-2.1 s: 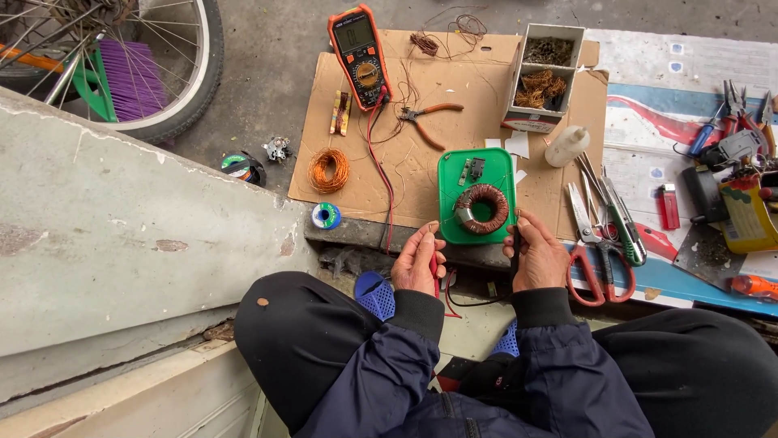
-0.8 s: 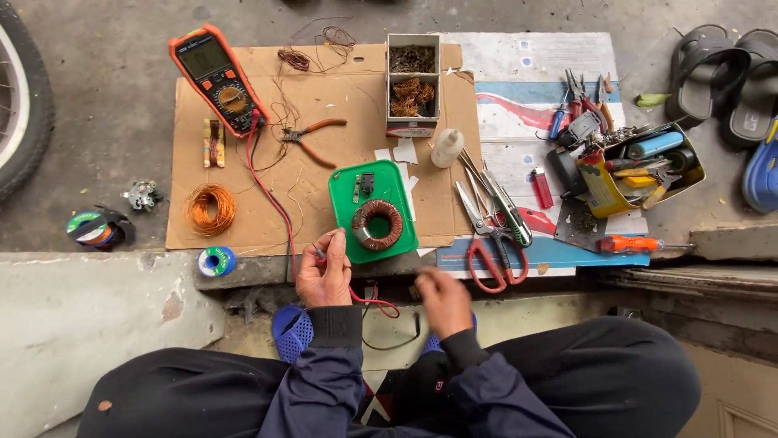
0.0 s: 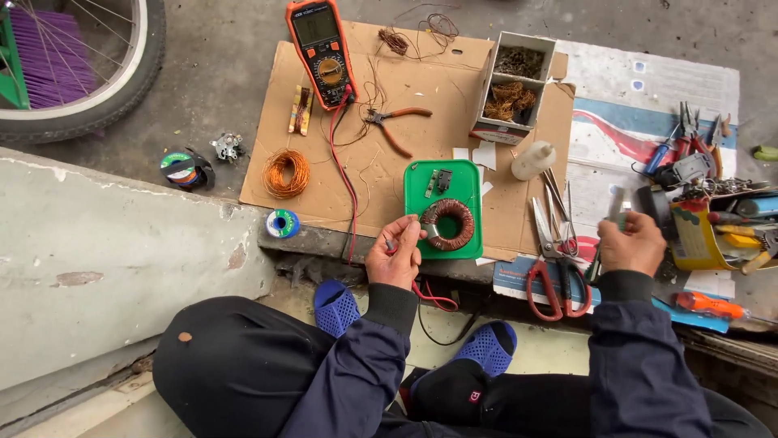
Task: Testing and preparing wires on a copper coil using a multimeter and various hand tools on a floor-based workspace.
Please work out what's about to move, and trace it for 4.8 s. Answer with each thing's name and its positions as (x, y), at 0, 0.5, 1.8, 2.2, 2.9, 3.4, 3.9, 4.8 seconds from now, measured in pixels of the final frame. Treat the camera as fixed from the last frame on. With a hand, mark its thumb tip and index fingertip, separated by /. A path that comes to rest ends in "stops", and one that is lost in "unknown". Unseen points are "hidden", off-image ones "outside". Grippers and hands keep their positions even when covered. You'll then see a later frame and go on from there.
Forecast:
red multimeter probe: (391, 247) (400, 245) (413, 233) (415, 232) (403, 254) (402, 252) (400, 257) (407, 245)
green and silver utility knife: (614, 225) (497, 299) (464, 297) (471, 295) (471, 282) (482, 271) (471, 281) (455, 303)
left hand: (415, 221)/(408, 219) (431, 226)/(430, 221) (437, 227)/(430, 238) (438, 228)/(435, 239) (425, 224)/(429, 225) (422, 226)/(429, 226) (422, 227)/(428, 227) (431, 232)/(432, 234)
right hand: (588, 196)/(574, 184) (486, 253)/(467, 246) (455, 246)/(440, 226) (463, 238)/(444, 222) (446, 250)/(441, 222) (463, 232)/(453, 211) (451, 243)/(439, 224) (445, 249)/(439, 229)

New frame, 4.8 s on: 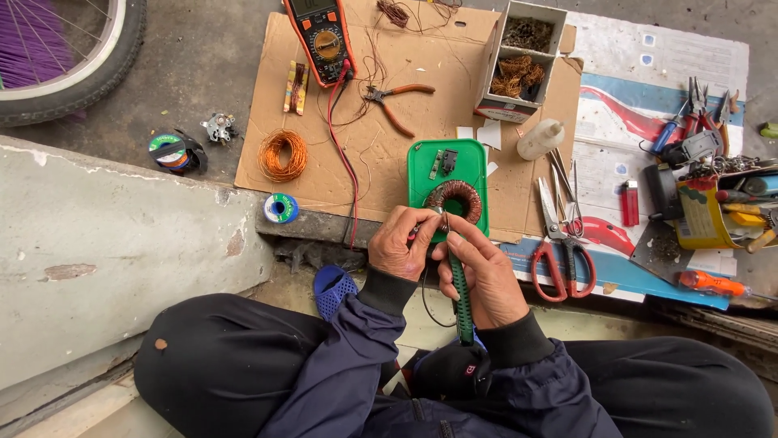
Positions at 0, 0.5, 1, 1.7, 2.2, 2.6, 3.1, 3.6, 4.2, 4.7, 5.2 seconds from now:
red multimeter probe: (413, 232) (390, 232) (381, 236) hidden hidden (405, 225) (399, 238) (394, 249) (396, 256) stops
black multimeter probe: hidden (473, 308) (473, 308) (457, 326) (485, 297) (498, 289) (520, 284) (536, 268) (485, 246) stops
green and silver utility knife: (459, 290) (576, 261) (613, 229) stops
left hand: (440, 218)/(440, 221) (417, 215)/(416, 218) (402, 214)/(402, 220) (379, 242)/(389, 230) (431, 236)/(417, 209) (429, 218)/(430, 215) (400, 218)/(403, 211) (402, 224)/(403, 215) stops
right hand: (454, 237)/(447, 215) (593, 211)/(586, 193) (520, 280)/(516, 286) (462, 320)/(463, 303) (484, 298)/(477, 274) (495, 292)/(491, 270) (525, 279)/(518, 262) (538, 235)/(532, 225) (490, 221)/(492, 211) stops

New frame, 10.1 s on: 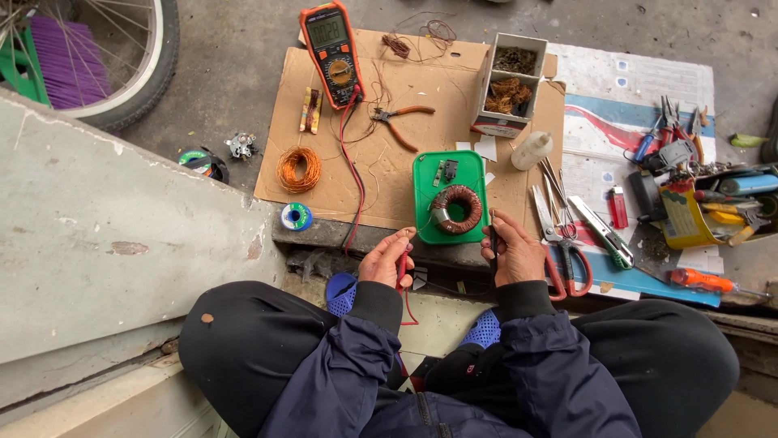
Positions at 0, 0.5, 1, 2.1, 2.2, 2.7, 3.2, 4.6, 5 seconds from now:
black multimeter probe: (494, 241) (492, 238) (491, 239) (489, 242) (489, 242) (489, 243) (488, 238) (495, 237) (516, 242)
left hand: (405, 239)/(408, 230) (405, 243)/(409, 233) (403, 245)/(406, 236) (401, 243)/(404, 234) (403, 242)/(405, 233) (403, 242)/(403, 233) (405, 239)/(406, 230) (461, 232)/(463, 225) (484, 171)/(478, 160)
right hand: (495, 220)/(496, 211) (495, 218)/(495, 208) (494, 217)/(495, 208) (493, 221)/(494, 212) (493, 221)/(494, 212) (492, 221)/(493, 211) (489, 218)/(491, 207) (498, 217)/(498, 208) (520, 212)/(513, 207)

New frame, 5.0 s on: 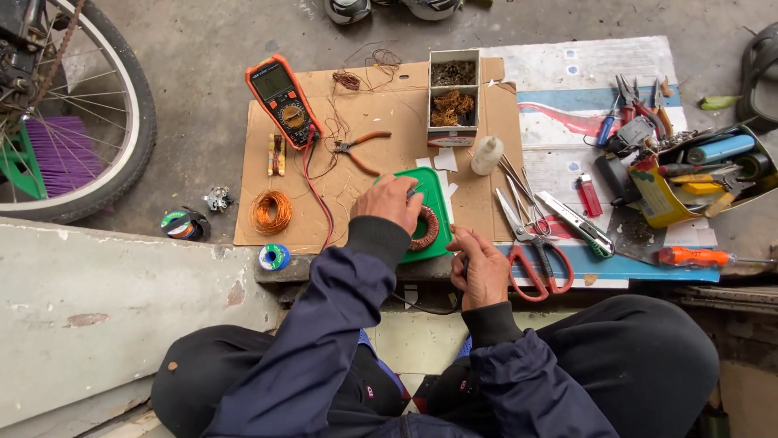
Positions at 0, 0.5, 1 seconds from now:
red multimeter probe: hidden (351, 204) (337, 224)
black multimeter probe: (463, 259) (455, 242) (397, 235)
left hand: (417, 196)/(413, 186) (381, 206)/(377, 205) (370, 216)/(364, 219)
right hand: (460, 230)/(456, 226) (432, 233)/(431, 228) (373, 229)/(369, 225)

